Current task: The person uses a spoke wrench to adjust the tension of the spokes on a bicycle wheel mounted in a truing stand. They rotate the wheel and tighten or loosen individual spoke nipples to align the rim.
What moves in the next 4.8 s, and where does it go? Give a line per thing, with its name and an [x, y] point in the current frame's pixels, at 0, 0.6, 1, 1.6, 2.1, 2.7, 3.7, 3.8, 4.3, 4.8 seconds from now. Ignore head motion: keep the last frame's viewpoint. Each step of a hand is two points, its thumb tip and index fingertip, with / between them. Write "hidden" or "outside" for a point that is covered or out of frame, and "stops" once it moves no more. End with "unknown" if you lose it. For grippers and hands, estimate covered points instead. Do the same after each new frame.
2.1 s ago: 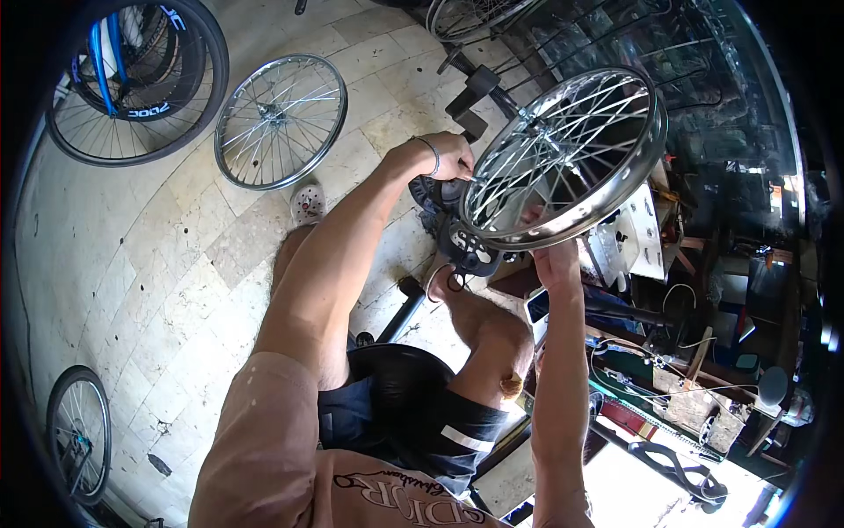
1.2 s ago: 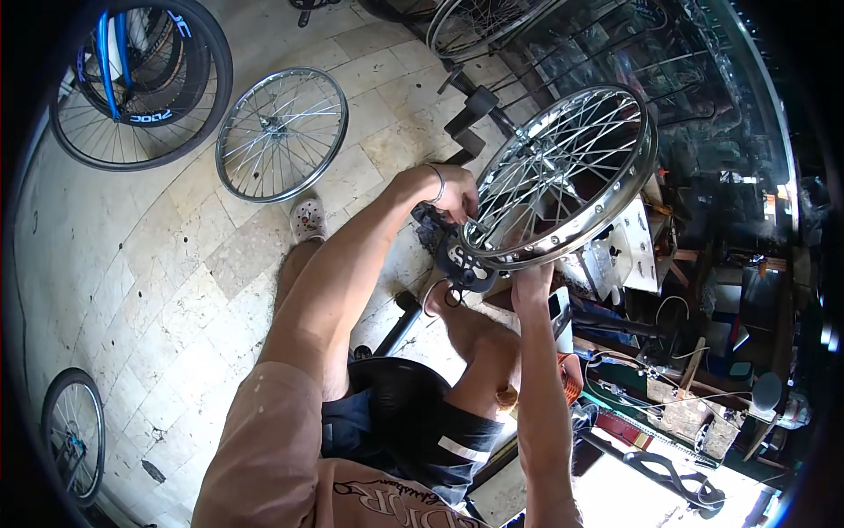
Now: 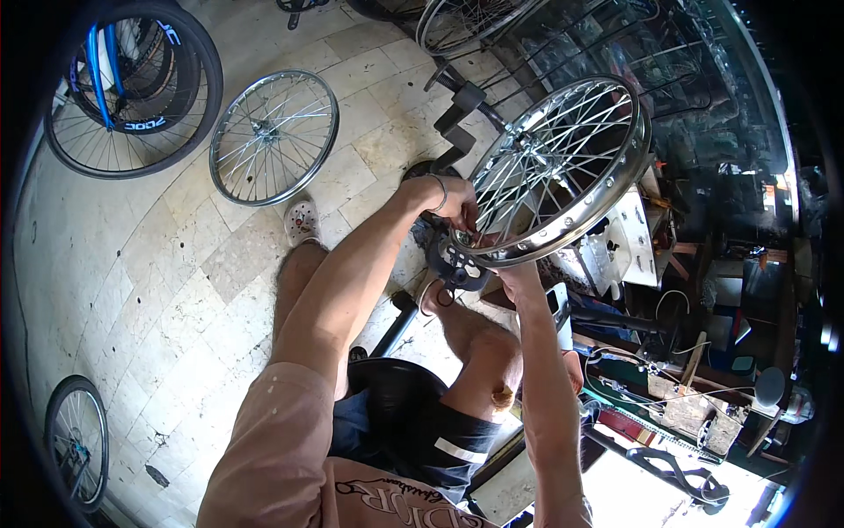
left hand: [462, 232]/[470, 227] [462, 231]/[463, 222] [458, 230]/[460, 217] [455, 217]/[454, 216] [457, 222]/[458, 222] [453, 220]/[461, 220] [456, 214]/[466, 219] [458, 218]/[464, 223] [463, 223]/[469, 222] [475, 240]/[472, 239]
right hand: [479, 251]/[483, 241] [481, 242]/[480, 241] [486, 245]/[488, 237] [477, 243]/[477, 234] [480, 246]/[478, 240] [487, 231]/[481, 235] [489, 236]/[486, 234] [487, 247]/[483, 240] [490, 248]/[490, 238] [486, 256]/[486, 238]

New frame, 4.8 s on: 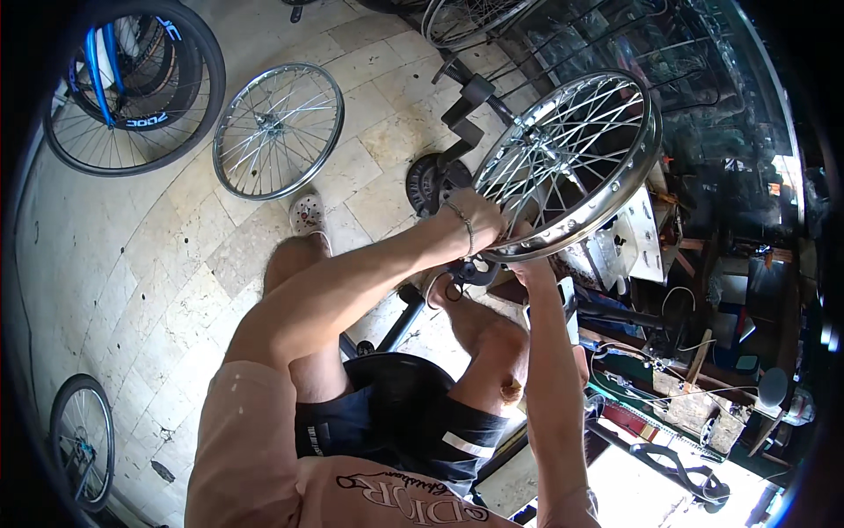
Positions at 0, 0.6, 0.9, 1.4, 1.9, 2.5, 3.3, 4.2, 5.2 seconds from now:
left hand: [479, 231]/[476, 229] [461, 216]/[471, 217] [469, 218]/[471, 219] [465, 217]/[470, 214] [460, 215]/[463, 212] [463, 221]/[468, 212] [459, 212]/[468, 208] [477, 223]/[475, 222] [463, 204]/[462, 204]
right hand: [490, 247]/[490, 228] [495, 234]/[491, 232] [485, 244]/[486, 230] [498, 230]/[496, 227] [485, 240]/[487, 223] [486, 227]/[480, 227] [486, 240]/[486, 231] [483, 240]/[483, 227] [491, 227]/[487, 217]

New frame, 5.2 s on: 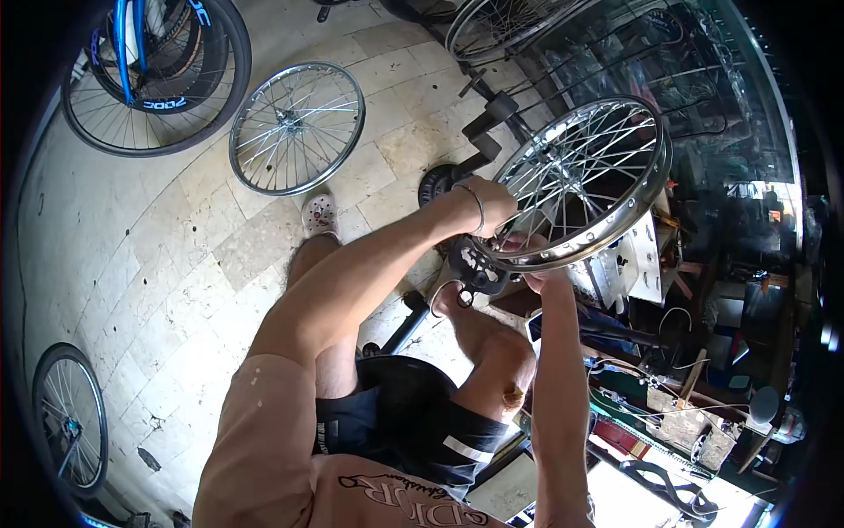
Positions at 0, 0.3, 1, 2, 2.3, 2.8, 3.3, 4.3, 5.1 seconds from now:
small metal spoke wrench: [498, 236] [497, 237] [496, 234] [513, 237] [485, 217] [491, 236] stops
left hand: [488, 221]/[486, 221] [489, 238]/[497, 233] [488, 235]/[494, 230] [504, 231]/[504, 221] [474, 214]/[477, 204] [482, 237]/[487, 231] [483, 241]/[492, 235] [485, 235]/[490, 233] [482, 229]/[489, 231]

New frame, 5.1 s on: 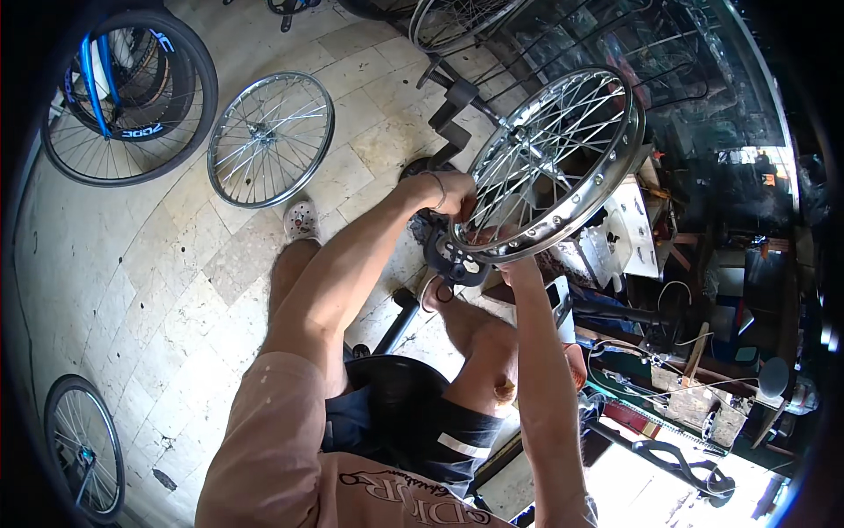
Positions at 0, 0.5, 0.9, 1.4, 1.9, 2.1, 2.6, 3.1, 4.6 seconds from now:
left hand: [454, 218]/[461, 220] [462, 227]/[467, 220] [464, 217]/[468, 220] [457, 228]/[465, 222] [481, 233]/[475, 227] [461, 218]/[463, 218] [471, 241]/[471, 228] [465, 228]/[459, 220] [454, 220]/[458, 218]
right hand: [488, 234]/[484, 234] [488, 240]/[486, 232] [495, 238]/[488, 234] [488, 239]/[485, 233] [490, 237]/[484, 233] [483, 241]/[481, 228] [500, 233]/[493, 233] [483, 246]/[481, 235] [472, 254]/[474, 239]

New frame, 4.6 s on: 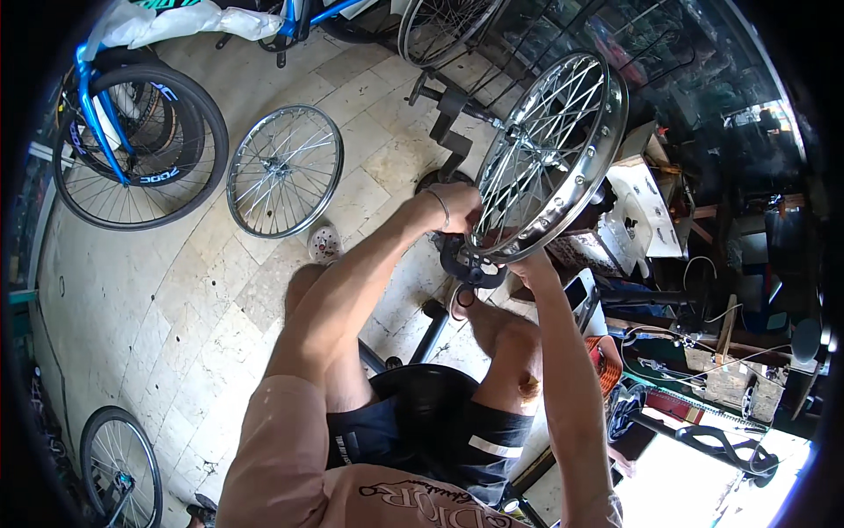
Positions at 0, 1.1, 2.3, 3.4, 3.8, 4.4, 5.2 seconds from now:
right hand: [487, 256]/[487, 241] [494, 238]/[492, 229] [493, 252]/[492, 232] [507, 228]/[500, 233] [500, 237]/[498, 232] [498, 249]/[494, 236] [495, 254]/[494, 244]

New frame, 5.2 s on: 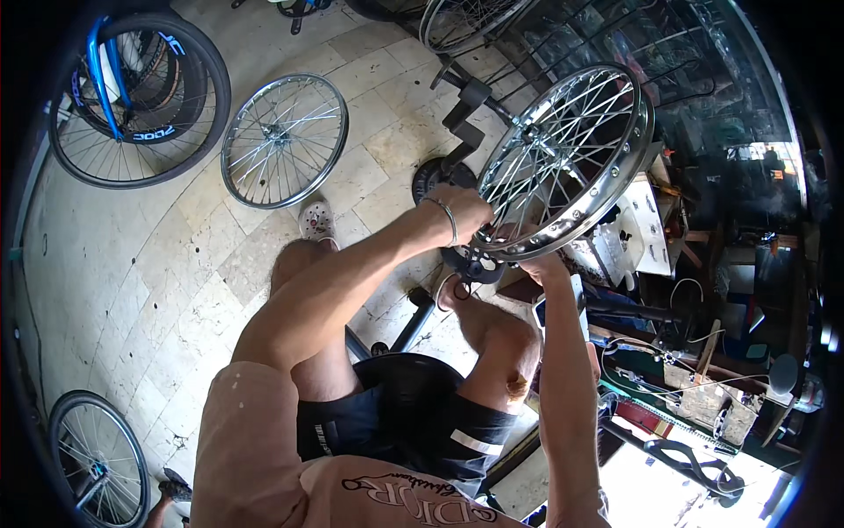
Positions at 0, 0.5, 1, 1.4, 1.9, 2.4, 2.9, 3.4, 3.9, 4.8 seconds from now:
left hand: [466, 228]/[470, 228] [456, 226]/[457, 228] [465, 221]/[467, 220] [477, 233]/[478, 234] [465, 217]/[474, 216] [466, 221]/[471, 219] [470, 229]/[477, 226] [470, 228]/[481, 226] [463, 215]/[472, 220] [468, 219]/[461, 212]
right hand: [495, 250]/[495, 240] [481, 249]/[480, 227] [492, 256]/[490, 230] [491, 252]/[491, 240] [492, 251]/[489, 235] [493, 252]/[491, 236] [487, 262]/[488, 243] [486, 260]/[488, 235] [488, 249]/[488, 236] [500, 243]/[496, 228]

